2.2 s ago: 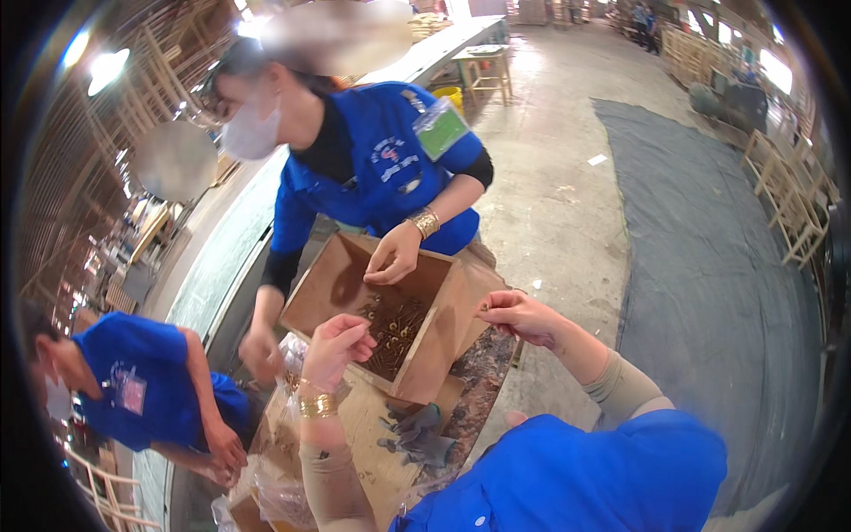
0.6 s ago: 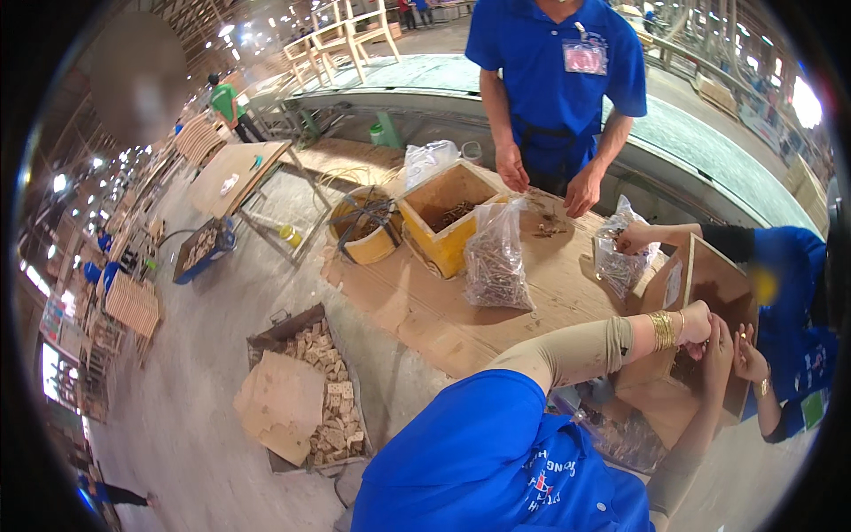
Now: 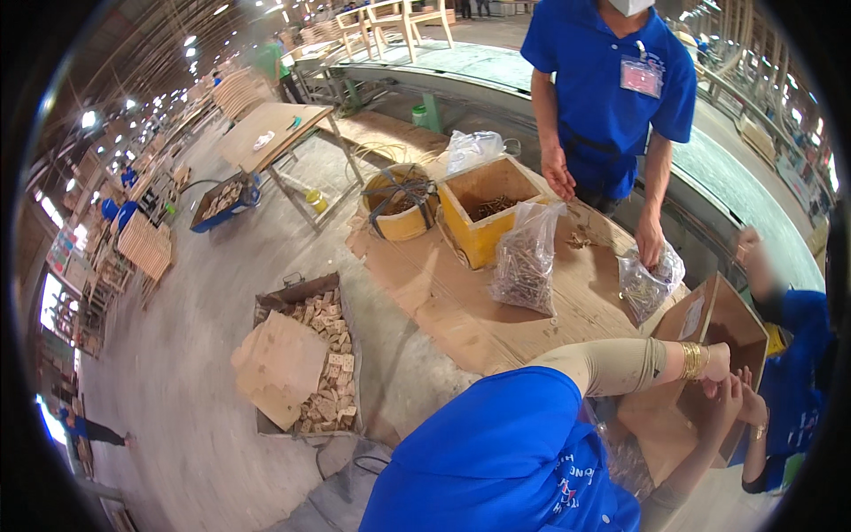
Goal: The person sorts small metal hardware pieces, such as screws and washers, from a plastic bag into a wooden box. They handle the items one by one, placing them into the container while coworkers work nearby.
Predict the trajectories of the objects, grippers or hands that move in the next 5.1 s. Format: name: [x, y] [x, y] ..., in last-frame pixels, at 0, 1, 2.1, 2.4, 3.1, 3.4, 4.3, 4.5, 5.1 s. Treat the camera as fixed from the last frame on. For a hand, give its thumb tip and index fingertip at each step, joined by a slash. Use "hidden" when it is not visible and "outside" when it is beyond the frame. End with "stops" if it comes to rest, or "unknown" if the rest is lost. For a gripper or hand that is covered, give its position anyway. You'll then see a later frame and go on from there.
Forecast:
left hand: [720, 382]/[722, 384] [723, 391]/[726, 395] [723, 381]/[722, 381] [722, 384]/[722, 391] [721, 383]/[721, 390] [717, 391]/[717, 393] [560, 365]/[562, 368] [582, 349]/[584, 349] [625, 298]/[625, 295]
right hand: [728, 372]/[724, 373] [750, 390]/[748, 377] [736, 390]/[735, 387] [730, 386]/[730, 383] [731, 392]/[734, 390] [735, 410]/[735, 406] [623, 297]/[632, 289] [633, 279]/[639, 275] [665, 286]/[668, 288]

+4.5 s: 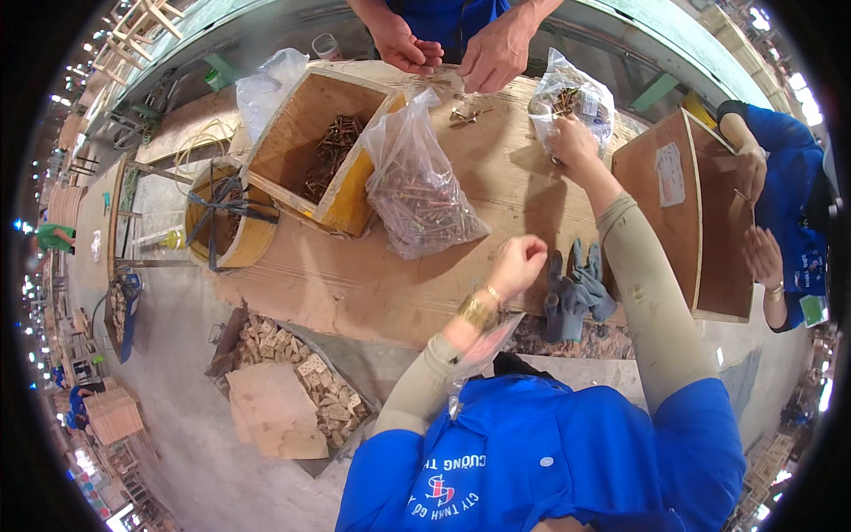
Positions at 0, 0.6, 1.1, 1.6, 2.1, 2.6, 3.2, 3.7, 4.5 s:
brass bolt: hidden hidden hidden hidden hidden [599, 102] [667, 252] [706, 230] [727, 233]
small metal washers: hidden hidden hidden [558, 180] hidden hidden hidden [682, 196] hidden
left hand: [541, 253]/[542, 249] [554, 155]/[552, 151] [552, 161]/[553, 160] [553, 177]/[556, 174] [541, 178]/[543, 178] [539, 191]/[535, 184] [570, 165]/[568, 158] [681, 186]/[680, 187] [719, 234]/[719, 235]
right hand: [556, 130]/[560, 123] [601, 126]/[604, 126] [581, 104]/[584, 104] [553, 109]/[558, 102] [551, 104]/[554, 100] [609, 117]/[607, 118] [672, 251]/[669, 248] [714, 252]/[709, 244] [733, 244]/[736, 231]

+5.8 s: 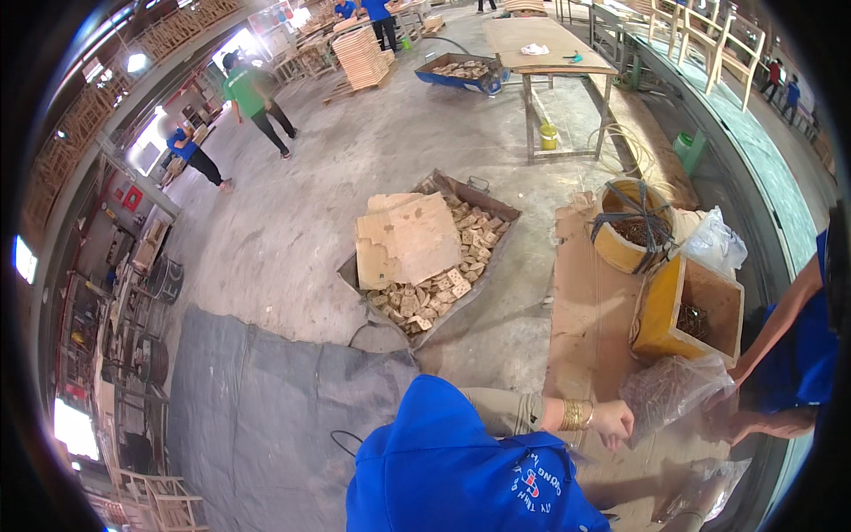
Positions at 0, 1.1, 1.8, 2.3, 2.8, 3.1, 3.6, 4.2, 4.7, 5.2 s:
left hand: [623, 434]/[624, 436] outside outside outside [666, 470]/[673, 466] [697, 368]/[712, 342] [698, 375]/[695, 374] [651, 392]/[654, 391] [511, 431]/[510, 428] [423, 463]/[430, 457]

